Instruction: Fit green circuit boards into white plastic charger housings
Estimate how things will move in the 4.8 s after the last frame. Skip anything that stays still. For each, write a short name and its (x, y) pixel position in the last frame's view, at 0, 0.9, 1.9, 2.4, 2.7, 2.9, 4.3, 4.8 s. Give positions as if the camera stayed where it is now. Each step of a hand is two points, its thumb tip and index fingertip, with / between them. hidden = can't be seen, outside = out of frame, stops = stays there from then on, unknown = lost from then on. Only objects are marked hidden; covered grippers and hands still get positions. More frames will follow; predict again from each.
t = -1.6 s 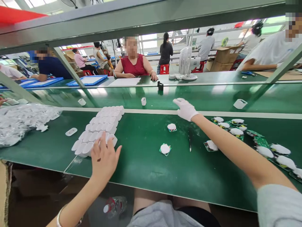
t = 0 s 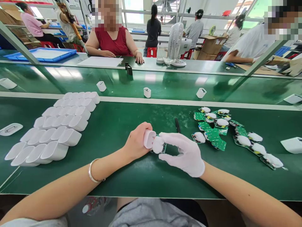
white plastic charger housing: (149, 139) (150, 142) (151, 132) (152, 135) hidden hidden (171, 93) (171, 93)
green circuit board with white pad: (159, 145) (153, 144) (151, 132) (153, 134) hidden hidden hidden hidden
green circuit board with white pad: (151, 146) (151, 146) (151, 146) (151, 146) (151, 146) (151, 146) (174, 126) (164, 133)
black tweezers: (178, 127) (178, 127) (174, 131) (177, 134) (179, 137) (179, 137) hidden hidden
left hand: (152, 139)/(151, 132) (153, 139)/(155, 135) (160, 138)/(159, 126) (155, 139)/(152, 115) (131, 131)/(126, 120) (79, 136)/(72, 133) (159, 137)/(164, 122) (157, 136)/(164, 124)
right hand: (161, 153)/(159, 140) (157, 152)/(157, 132) (176, 134)/(177, 136) (148, 142)/(147, 137) unknown

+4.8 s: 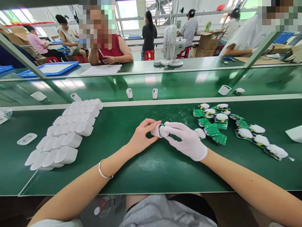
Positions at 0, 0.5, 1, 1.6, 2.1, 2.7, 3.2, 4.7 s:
white plastic charger housing: (157, 131) (163, 134) (164, 136) stops
green circuit board with white pad: (164, 131) (164, 134) (162, 136) stops
left hand: (157, 135)/(163, 123) (164, 140)/(166, 127) (163, 145)/(166, 130) (161, 146)/(167, 131) (161, 146)/(168, 135) stops
right hand: (170, 134)/(163, 133) (166, 135)/(163, 120) (175, 127)/(175, 126) (174, 116)/(177, 121) (172, 118)/(174, 121) (176, 118)/(177, 119) (174, 117)/(177, 119) (178, 113)/(180, 116)

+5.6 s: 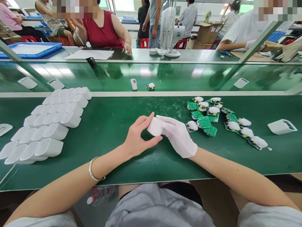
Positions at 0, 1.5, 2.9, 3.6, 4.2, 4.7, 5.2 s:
white plastic charger housing: (155, 127) hidden (77, 87) stops
white plastic charger housing: hidden hidden (143, 124) (145, 126) (147, 131) (151, 134) (152, 135)
green circuit board with white pad: (151, 86) (151, 86) (154, 128) (153, 129) (152, 132) stops
left hand: (160, 135)/(158, 113) (79, 105)/(78, 103) (147, 128)/(145, 122) (150, 129)/(150, 119) (154, 134)/(152, 124) (158, 141)/(156, 127) (152, 141)/(159, 130)
right hand: (161, 124)/(156, 118) (132, 82)/(134, 78) (152, 136)/(156, 123) (155, 134)/(157, 128) (151, 137)/(151, 115) (151, 132)/(153, 129) (166, 119)/(170, 124)

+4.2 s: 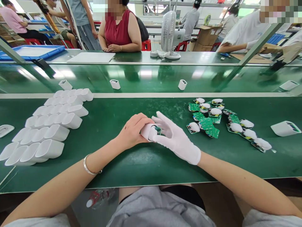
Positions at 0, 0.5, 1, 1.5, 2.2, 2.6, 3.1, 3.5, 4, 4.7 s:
white plastic charger housing: (148, 132) (152, 135) stops
left hand: (156, 135)/(153, 125) (160, 142)/(157, 128) (154, 142)/(160, 132) (155, 147)/(158, 134) (155, 147)/(158, 134) (154, 147)/(158, 136) stops
right hand: (153, 138)/(153, 116) (153, 133)/(155, 130) (167, 120)/(172, 125) (167, 114)/(170, 119) (167, 113)/(170, 118) (160, 115)/(164, 120) (164, 111)/(169, 117) (156, 115)/(162, 121) (157, 115)/(162, 122) (162, 113)/(166, 119)

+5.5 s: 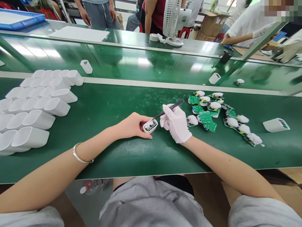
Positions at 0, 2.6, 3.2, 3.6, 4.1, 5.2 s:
white plastic charger housing: (150, 126) hidden hidden (175, 62) (151, 54) (151, 54)
white plastic charger housing: hidden hidden (112, 92) (118, 94) (121, 96) (140, 113)
green circuit board with white pad: (239, 82) (239, 82) (239, 82) (239, 82) hidden (156, 116)
black tweezers: (167, 111) hidden (177, 120) stops
left hand: (152, 139)/(155, 128) (108, 94)/(108, 88) (118, 97)/(108, 83) (126, 100)/(120, 91) (127, 100)/(120, 88) (146, 118)/(148, 108)
right hand: (162, 103)/(165, 111) (160, 105)/(157, 115) (169, 93)/(169, 86) (170, 72)/(173, 70) (175, 76)/(178, 75) (157, 124)/(161, 111)

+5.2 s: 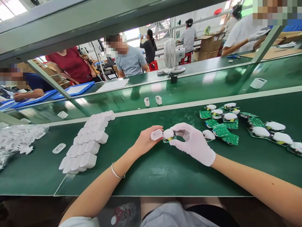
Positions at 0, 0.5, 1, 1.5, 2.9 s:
white plastic charger housing: (156, 134) (160, 136) (159, 137) (159, 136) (166, 145)
green circuit board with white pad: (168, 135) (166, 137) (166, 137) (165, 137) (164, 143)
black tweezers: (192, 136) (192, 136) (192, 136) (192, 136) (180, 132)
left hand: (162, 137)/(162, 129) (163, 140)/(165, 125) (162, 139)/(166, 127) (165, 142)/(166, 129) (169, 152)/(173, 142)
right hand: (170, 141)/(172, 131) (170, 144)/(169, 137) (169, 144)/(167, 138) (167, 142)/(163, 137) (178, 126)/(180, 128)

